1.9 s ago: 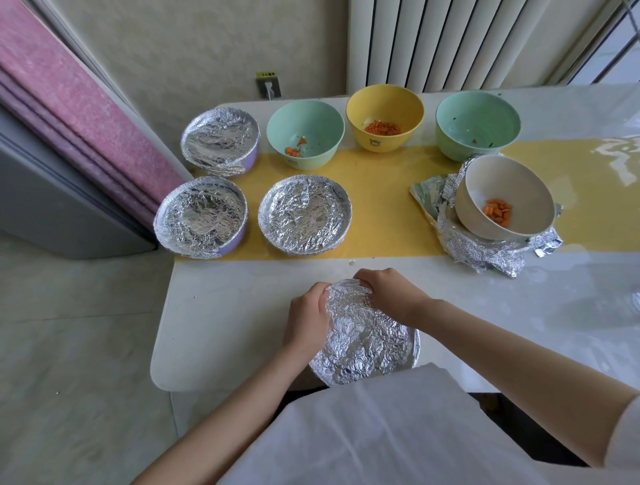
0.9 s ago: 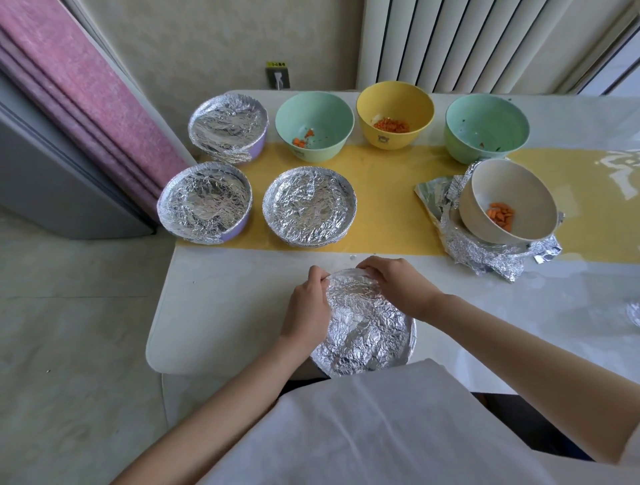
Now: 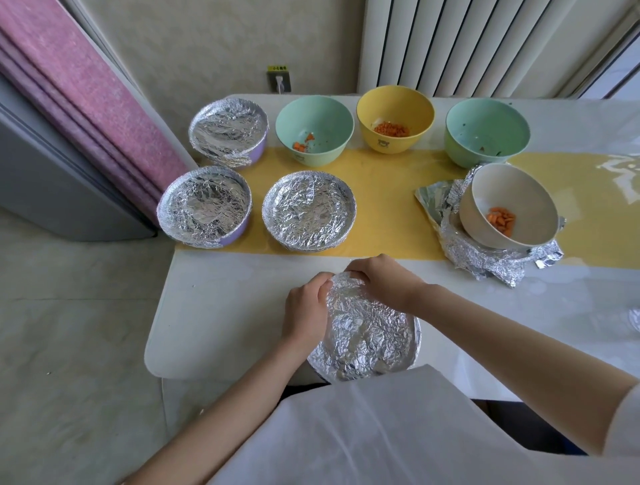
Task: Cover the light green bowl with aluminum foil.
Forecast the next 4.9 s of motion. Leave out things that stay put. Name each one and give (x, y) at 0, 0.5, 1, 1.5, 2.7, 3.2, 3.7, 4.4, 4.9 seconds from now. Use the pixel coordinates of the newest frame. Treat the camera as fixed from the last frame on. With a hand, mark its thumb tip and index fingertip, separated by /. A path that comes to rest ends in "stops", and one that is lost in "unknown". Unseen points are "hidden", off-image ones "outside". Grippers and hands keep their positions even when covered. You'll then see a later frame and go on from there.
foil-covered bowl: (363, 328) (355, 320) (353, 324) (359, 327) (351, 323) (344, 331) stops
left hand: (325, 278)/(330, 274) (319, 272)/(323, 283) (325, 270)/(331, 271) (325, 274)/(328, 278) (302, 280)/(309, 288) (313, 277)/(322, 275) (315, 277)/(327, 270) (313, 279)/(320, 275) (315, 278)/(323, 273)
right hand: (362, 274)/(347, 274) (368, 264)/(350, 257) (366, 271)/(349, 266) (368, 278)/(348, 270) (373, 274)/(351, 266) (363, 281)/(343, 276) (356, 279)/(343, 279) (359, 279)/(344, 271) (351, 276)/(336, 280)

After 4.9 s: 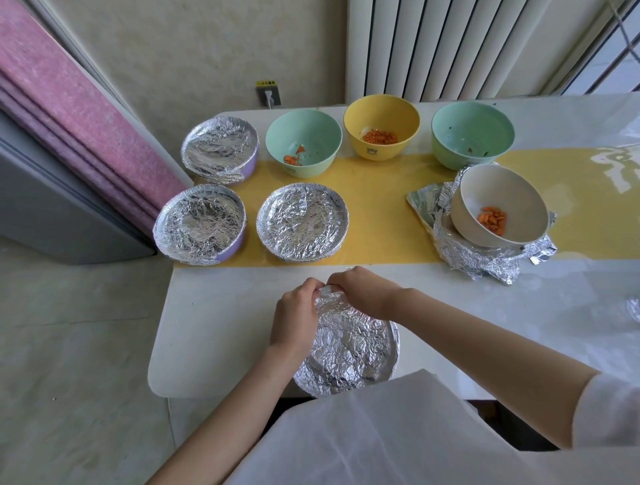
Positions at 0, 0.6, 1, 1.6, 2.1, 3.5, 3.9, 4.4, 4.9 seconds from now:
left hand: (311, 289)/(320, 284) (298, 297)/(308, 282) (307, 292)/(315, 286) (313, 291)/(318, 291) (297, 298)/(303, 296) (319, 292)/(326, 280) (323, 291)/(324, 294) (330, 290)/(332, 289) (325, 291)/(320, 284)
right hand: (347, 285)/(333, 289) (341, 278)/(332, 281) (357, 287)/(346, 293) (342, 286)/(331, 288) (342, 276)/(335, 277) (348, 281)/(335, 277) (339, 284)/(329, 280) (361, 289)/(327, 284) (348, 287)/(330, 274)

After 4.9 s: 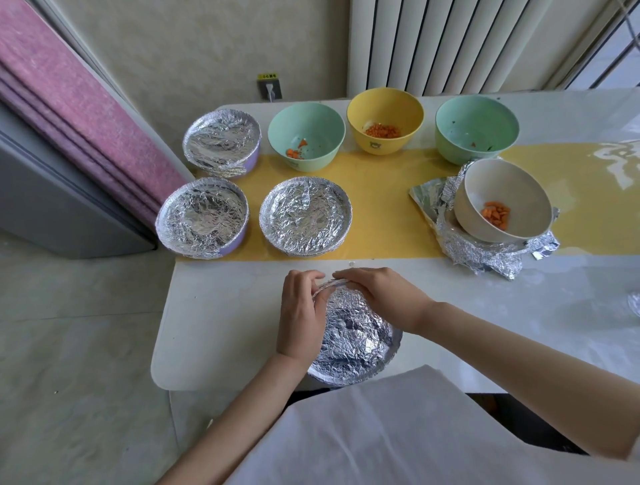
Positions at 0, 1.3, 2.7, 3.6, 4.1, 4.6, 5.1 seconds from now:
foil-covered bowl: (349, 332) (343, 323) (318, 312) (247, 318) (209, 309) (208, 309) (193, 310)
left hand: (329, 285)/(324, 278) (305, 281)/(306, 277) (262, 297)/(264, 286) (181, 321)/(184, 299) (142, 312)/(147, 293) (143, 310)/(145, 290) (273, 290)/(292, 280)
right hand: (352, 281)/(333, 268) (360, 270)/(343, 264) (357, 276)/(341, 269) (308, 278)/(301, 272) (302, 307)/(292, 283) (317, 307)/(296, 285) (371, 313)/(350, 293)

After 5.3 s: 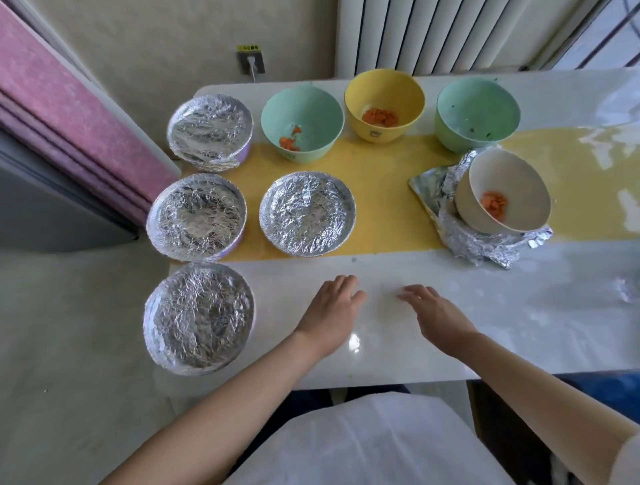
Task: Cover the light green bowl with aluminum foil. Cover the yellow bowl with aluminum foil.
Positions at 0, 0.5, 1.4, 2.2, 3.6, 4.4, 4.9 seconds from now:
beige bowl with carrot pieces: (503, 193) (503, 193) (511, 192) (524, 165) (518, 191) stops
crinkled aluminum foil sheet: (465, 238) (465, 238) (477, 218) (466, 171) (387, 161) (395, 126) (437, 114)
light green bowl with carrot pieces: (302, 123) (302, 123) (302, 123) (302, 123) (302, 123) (306, 116) (342, 75)
left hand: (338, 308)/(352, 309) (407, 246)/(403, 236) (481, 226)/(481, 221) (441, 188)/(442, 197) (342, 191)/(339, 205) (303, 148)/(317, 143) (344, 125)/(351, 114)
right hand: (425, 309)/(400, 293) (558, 231)/(557, 233) (551, 232)/(530, 232) (561, 211)/(542, 211) (425, 174)/(431, 182) (433, 128)/(431, 139) (474, 130)/(474, 139)

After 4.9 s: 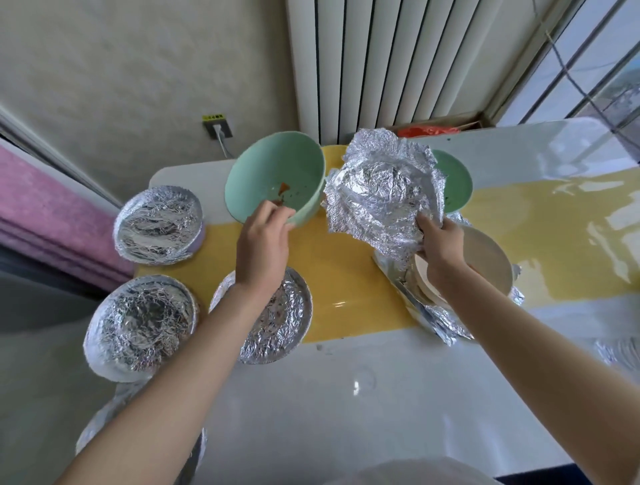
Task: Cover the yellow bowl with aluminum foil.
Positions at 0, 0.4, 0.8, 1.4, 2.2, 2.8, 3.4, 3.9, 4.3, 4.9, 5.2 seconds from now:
crinkled aluminum foil sheet: (384, 194) (434, 234) (465, 272) (434, 293) (395, 325) (408, 382) (393, 383) (427, 429) (413, 424) (413, 439) (418, 436)
light green bowl with carrot pieces: (275, 178) (337, 258) (389, 361) (458, 428) stops
left hand: (284, 225)/(290, 214) (339, 293)/(346, 284) (375, 381)/(388, 381) (380, 365)/(387, 358) (376, 365)/(372, 361) (379, 383)/(364, 354) (335, 356)/(327, 389) (378, 353)/(373, 355) (386, 382)/(351, 349) (395, 378)/(370, 350) (390, 364)/(363, 344)
right hand: (421, 212)/(425, 216) (464, 261)/(469, 273) (502, 297)/(512, 308) (481, 297)/(481, 309) (446, 336)/(458, 305) (431, 339)/(438, 345) (430, 343)/(450, 361) (409, 361)/(449, 369) (419, 356)/(459, 363) (415, 354)/(450, 361) (416, 342)/(448, 356)

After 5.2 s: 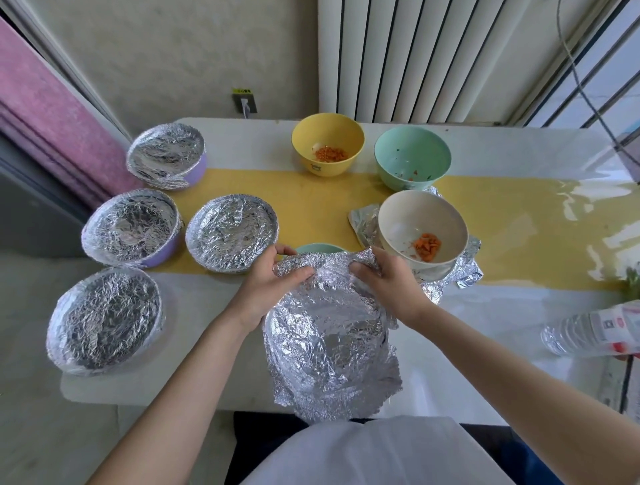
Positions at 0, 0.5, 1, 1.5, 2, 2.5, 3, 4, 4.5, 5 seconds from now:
crinkled aluminum foil sheet: (331, 335) (329, 319) (336, 305) (336, 296) (333, 289) (327, 280) (331, 278) (323, 292) (318, 298) (320, 297)
left hand: (317, 266)/(301, 252) (306, 261)/(307, 273) (301, 250)/(298, 270) (303, 261)/(290, 275) (301, 261)/(291, 273) (302, 242)/(274, 261) (287, 245)/(281, 252) (279, 260)/(274, 266) (276, 262)/(273, 264) (276, 258)/(271, 269)
right hand: (349, 263)/(373, 276) (357, 250)/(379, 266) (355, 236)/(371, 249) (359, 250)/(375, 268) (342, 252)/(365, 263) (334, 245)/(362, 264) (359, 239)/(371, 263) (352, 261)/(368, 284) (357, 263)/(371, 275) (362, 264)/(372, 276)

